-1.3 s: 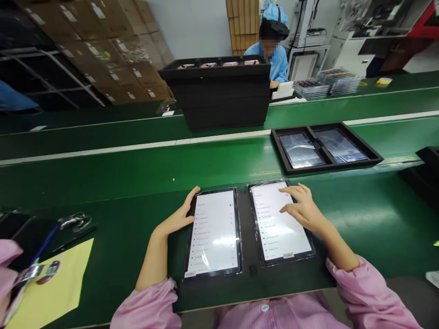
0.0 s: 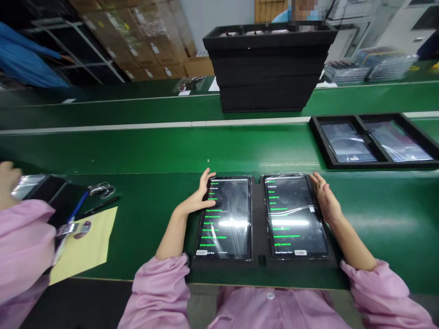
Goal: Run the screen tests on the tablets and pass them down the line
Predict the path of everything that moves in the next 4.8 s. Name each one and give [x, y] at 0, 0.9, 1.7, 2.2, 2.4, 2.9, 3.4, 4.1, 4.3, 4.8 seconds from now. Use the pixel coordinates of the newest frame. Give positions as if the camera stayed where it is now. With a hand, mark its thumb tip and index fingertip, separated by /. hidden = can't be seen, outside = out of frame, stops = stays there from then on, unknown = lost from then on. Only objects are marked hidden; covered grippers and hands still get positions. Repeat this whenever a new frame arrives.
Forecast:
left hand: [216, 200]/[208, 167] [216, 205]/[214, 174] [242, 190]/[242, 184] [243, 194]/[245, 184] [244, 182]/[245, 184] [252, 180]/[253, 185] [254, 176]/[252, 183] [258, 204]/[270, 195] [258, 203]/[270, 194] [248, 185]/[249, 182]
right hand: [325, 183]/[312, 171] [312, 189]/[318, 176] [305, 186]/[296, 188] [318, 184]/[302, 191] [324, 181]/[306, 187] [322, 181]/[303, 182] [324, 178]/[309, 173] [336, 174]/[312, 179] [351, 174]/[319, 179] [316, 185]/[302, 189]

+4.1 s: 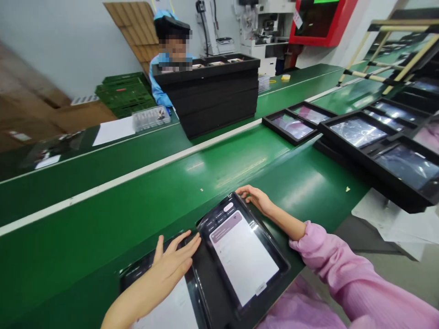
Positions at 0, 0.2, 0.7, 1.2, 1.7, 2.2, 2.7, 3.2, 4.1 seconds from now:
left hand: [191, 259]/[204, 236] [192, 255]/[204, 234] [174, 241]/[179, 234] [138, 261]/[145, 261] [135, 267]/[135, 266] [123, 296]/[138, 264] [123, 290]/[136, 267] [123, 290]/[138, 256] [194, 273]/[192, 253]
right hand: [246, 183]/[235, 195] [252, 180]/[238, 194] [237, 201]/[232, 208] [235, 210]/[228, 215] [233, 215]/[229, 217] [203, 243]/[198, 222] [205, 238]/[199, 220] [242, 236]/[237, 193] [244, 218]/[252, 211]

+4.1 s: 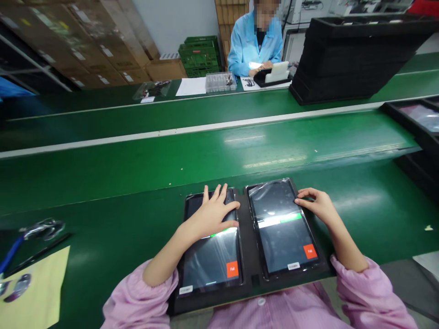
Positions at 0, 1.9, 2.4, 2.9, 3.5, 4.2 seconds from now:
left hand: [238, 224]/[236, 209] [170, 173]/[194, 165] [187, 202]/[183, 185] [186, 240]/[182, 214] [201, 271]/[192, 254] [193, 274]/[183, 258]

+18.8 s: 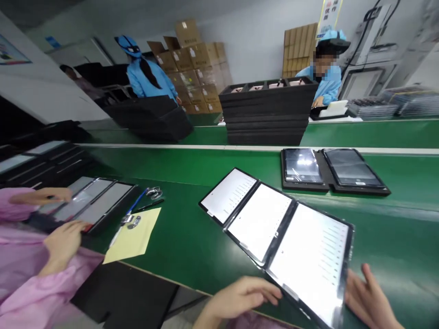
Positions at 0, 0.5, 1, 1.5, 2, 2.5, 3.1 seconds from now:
black tray with three tablets: [264, 227] [287, 242] [283, 238] stops
left hand: [264, 297]/[277, 297] [258, 252]/[259, 228] [189, 214]/[206, 206] [210, 210]/[213, 208] [219, 222]/[216, 205] [221, 229]/[219, 205] [221, 233]/[219, 206]
right hand: [358, 258]/[321, 258] [383, 224]/[368, 238] [292, 237]/[301, 220] [366, 241]/[368, 231] [293, 260]/[287, 240] [274, 267]/[268, 245] [275, 263]/[268, 242]

